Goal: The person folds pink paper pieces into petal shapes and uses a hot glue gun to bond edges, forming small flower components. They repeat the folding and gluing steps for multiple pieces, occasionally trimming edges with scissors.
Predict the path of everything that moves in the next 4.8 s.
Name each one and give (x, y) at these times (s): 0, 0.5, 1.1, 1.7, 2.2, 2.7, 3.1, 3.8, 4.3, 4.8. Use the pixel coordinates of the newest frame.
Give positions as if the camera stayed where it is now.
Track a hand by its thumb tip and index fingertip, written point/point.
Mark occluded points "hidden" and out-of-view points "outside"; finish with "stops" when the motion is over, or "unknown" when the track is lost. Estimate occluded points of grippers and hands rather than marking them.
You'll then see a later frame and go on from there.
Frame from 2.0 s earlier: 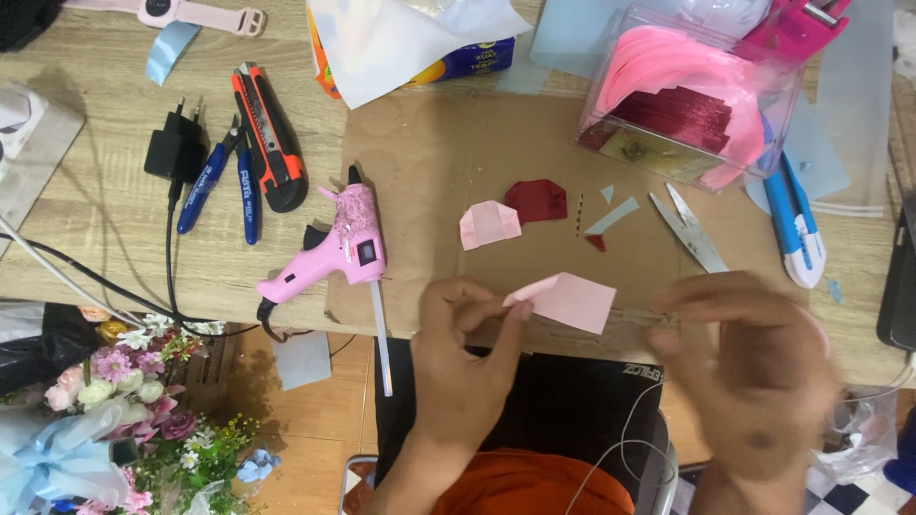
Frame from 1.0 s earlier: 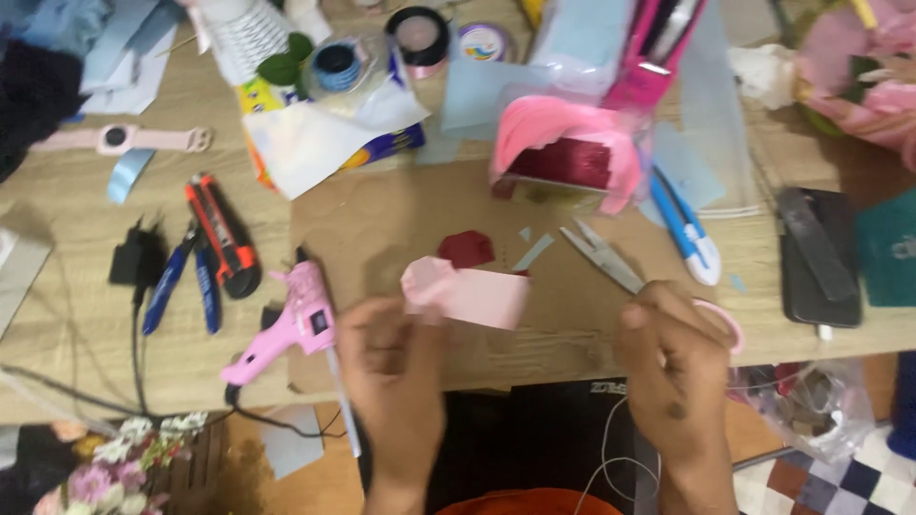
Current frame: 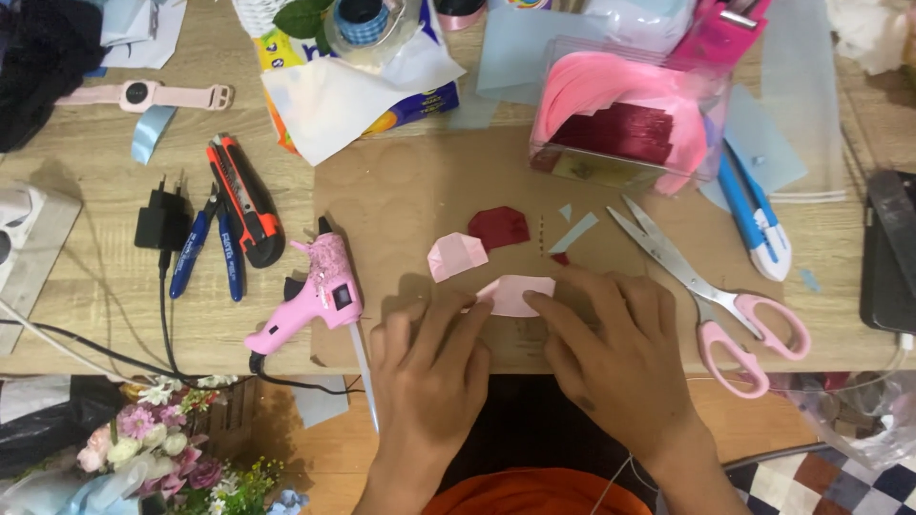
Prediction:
light pink ribbon petal piece: (515, 296) (517, 286) (514, 280) (506, 285) (490, 291) (492, 286) (505, 289) (495, 295) (498, 287) (506, 276)
left hand: (462, 334)/(490, 299) (465, 323)/(484, 290) (472, 319)/(491, 287) (472, 321)/(488, 290) (460, 333)/(458, 326) (292, 481)/(312, 472) (306, 413)/(358, 466) (479, 338)/(490, 318) (493, 331)/(487, 331) (492, 335)/(497, 326)
right hand: (559, 322)/(532, 298) (531, 326)/(507, 311) (530, 322)/(508, 306) (526, 321)/(504, 309) (510, 311)/(486, 271) (496, 308)/(478, 280) (573, 304)/(568, 279) (513, 344)/(503, 317) (508, 322)/(515, 312) (517, 312)/(527, 301)

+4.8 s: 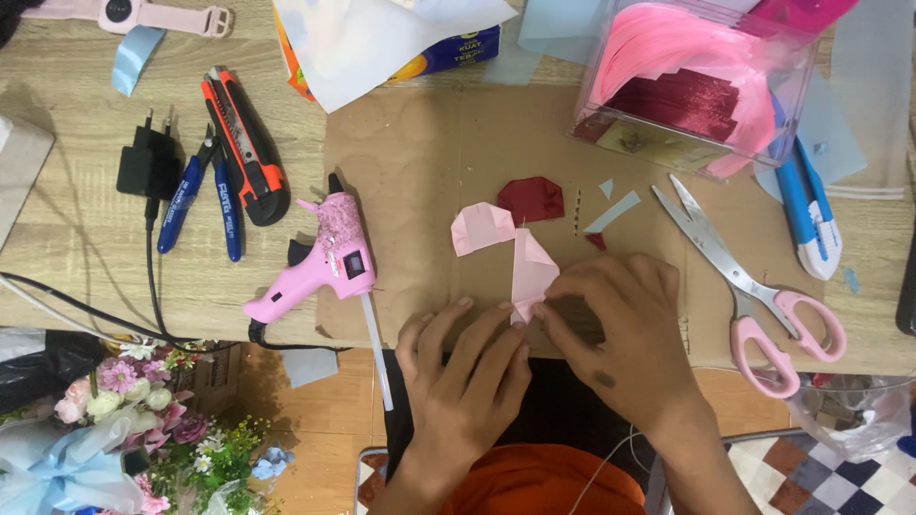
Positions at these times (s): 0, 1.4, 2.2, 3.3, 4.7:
light pink ribbon petal piece: (531, 273) (493, 288) (489, 279) (485, 280) (484, 288)
pink hot glue gun: (328, 255) (328, 255) (328, 255) (429, 397) (477, 360)
left hand: (514, 339)/(520, 330) (535, 350)/(523, 321) (536, 348)/(503, 299) (459, 397)/(433, 391) (479, 368)/(472, 372)
right hand: (539, 313)/(551, 301) (538, 301)/(523, 284) (540, 299)/(529, 276) (519, 326)/(518, 294) (520, 339)/(511, 310)

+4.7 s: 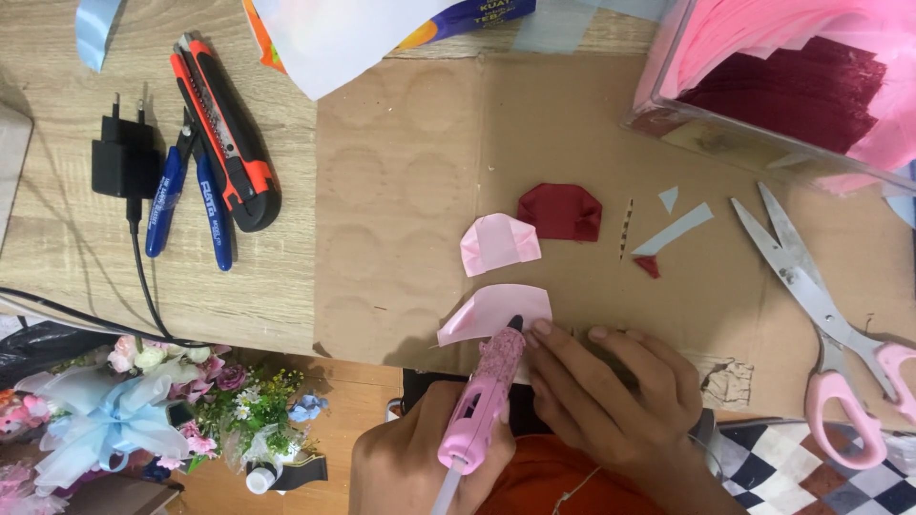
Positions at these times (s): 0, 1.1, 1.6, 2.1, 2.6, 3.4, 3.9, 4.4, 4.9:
light pink ribbon petal piece: (497, 310) (500, 309) (506, 303) (489, 293) (486, 293) (483, 286) (490, 290) (497, 294) (500, 294)
pink hot glue gun: (484, 396) (486, 391) (335, 258) (332, 247) stops
left hand: (486, 405)/(478, 408) (489, 397)/(462, 419) (345, 304)/(301, 271) (468, 372)/(488, 332) (473, 365)/(491, 328) (547, 373)/(490, 313) (541, 368)/(490, 315) (538, 367)/(492, 310) (537, 367)/(498, 313)
right hand: (536, 379)/(529, 338) (540, 374)/(535, 336) (565, 363)/(550, 349) (546, 294)/(545, 276) (554, 299)/(526, 294) (548, 308)/(529, 302) (534, 307)/(514, 300) (532, 297)/(531, 301) (529, 297)/(541, 300)

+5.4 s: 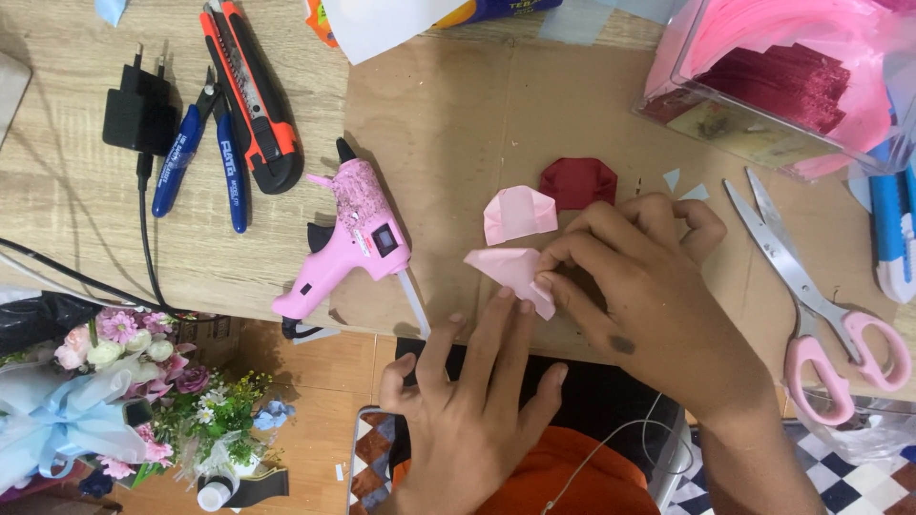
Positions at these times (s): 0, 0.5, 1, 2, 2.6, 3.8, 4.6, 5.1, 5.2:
light pink ribbon petal piece: (514, 272) (512, 267) (511, 266) (509, 262) (523, 266) (542, 293) (536, 304) (546, 314) (530, 311)
left hand: (555, 354)/(522, 304) (514, 347)/(513, 308) (520, 341)/(514, 307) (547, 348)/(520, 297) (555, 345)/(532, 293) (573, 373)/(560, 335) (414, 407)/(425, 403) (489, 328)/(492, 312) (488, 324)/(492, 323)
right hand: (539, 284)/(553, 279) (535, 285)/(544, 286) (534, 286)/(542, 290) (537, 282)/(542, 283) (574, 314)/(549, 292) (598, 320)/(576, 305) (614, 354)/(626, 349) (570, 334)/(570, 302) (558, 335)/(540, 323)

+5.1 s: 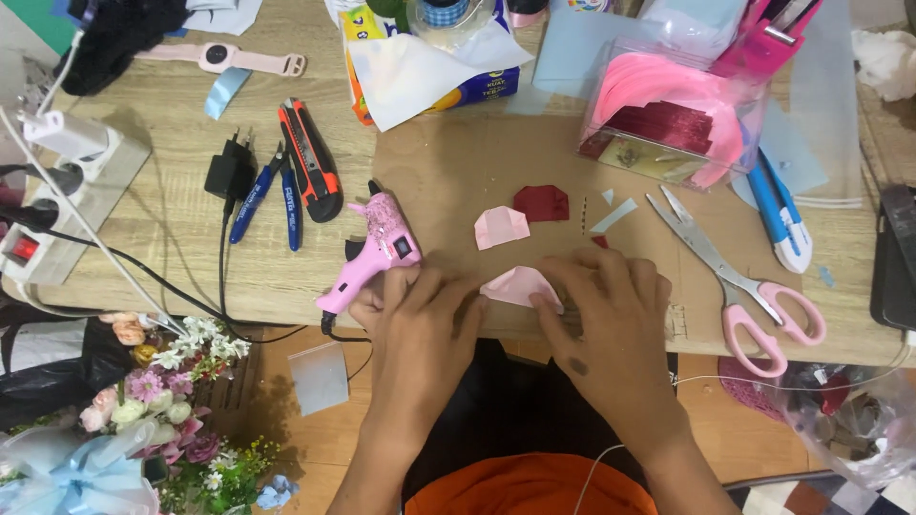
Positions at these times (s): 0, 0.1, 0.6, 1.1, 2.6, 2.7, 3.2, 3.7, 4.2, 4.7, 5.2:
pink hot glue gun: (381, 246) (381, 246) (381, 246) (381, 246) (381, 246) (381, 246) (381, 246) (380, 238) (404, 305) (443, 324) (443, 319)
left hand: (478, 297)/(480, 286) (476, 293)/(480, 293) (420, 291)/(439, 313) (482, 292)/(490, 282) (513, 298)/(508, 301) (513, 297)/(509, 300) (513, 297)/(503, 301) (376, 270)/(361, 214) (402, 333)/(395, 279) (456, 328)/(449, 318) (453, 324)/(440, 318)
right hand: (538, 296)/(535, 271) (527, 295)/(514, 285) (510, 296)/(509, 284) (506, 313)/(501, 292) (535, 307)/(535, 304) (533, 307)/(537, 304) (532, 306)/(538, 302) (535, 309)/(527, 299) (510, 325)/(511, 296) stops

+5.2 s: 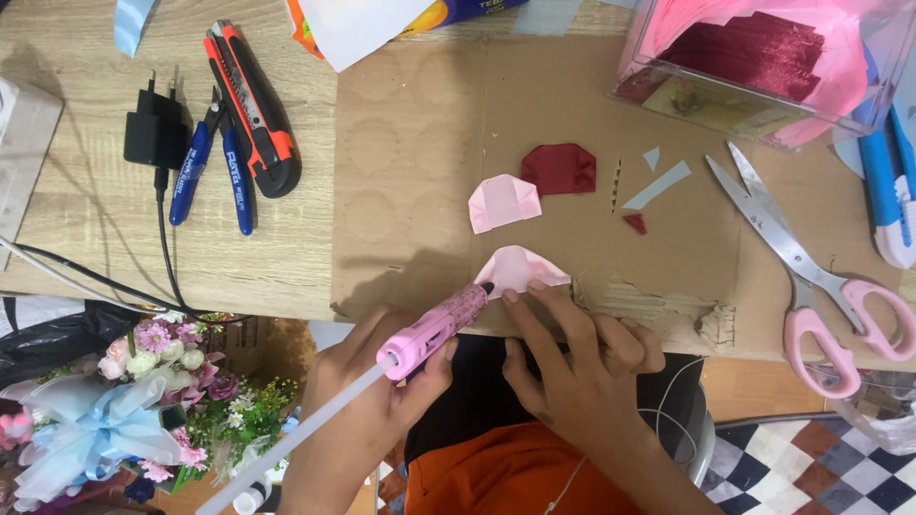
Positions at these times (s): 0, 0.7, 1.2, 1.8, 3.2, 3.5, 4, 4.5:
light pink ribbon petal piece: (518, 269) (518, 270) (516, 271) (519, 272) (528, 291) stops
pink hot glue gun: (432, 330) (442, 339) (446, 347) (445, 342) (373, 236) stops
left hand: (443, 344)/(428, 333) (452, 351)/(420, 349) (453, 360)/(420, 359) (458, 352)/(411, 354) (461, 341)/(480, 324) (484, 334)/(508, 323) (497, 329)/(512, 320) (496, 320)/(492, 321)
right hand: (513, 335)/(513, 296) (514, 336)/(511, 297) (514, 337)/(513, 298) (516, 339)/(514, 300) (530, 321)/(544, 330) (533, 322)/(549, 331) (521, 325)/(515, 334) (526, 331)/(525, 327)

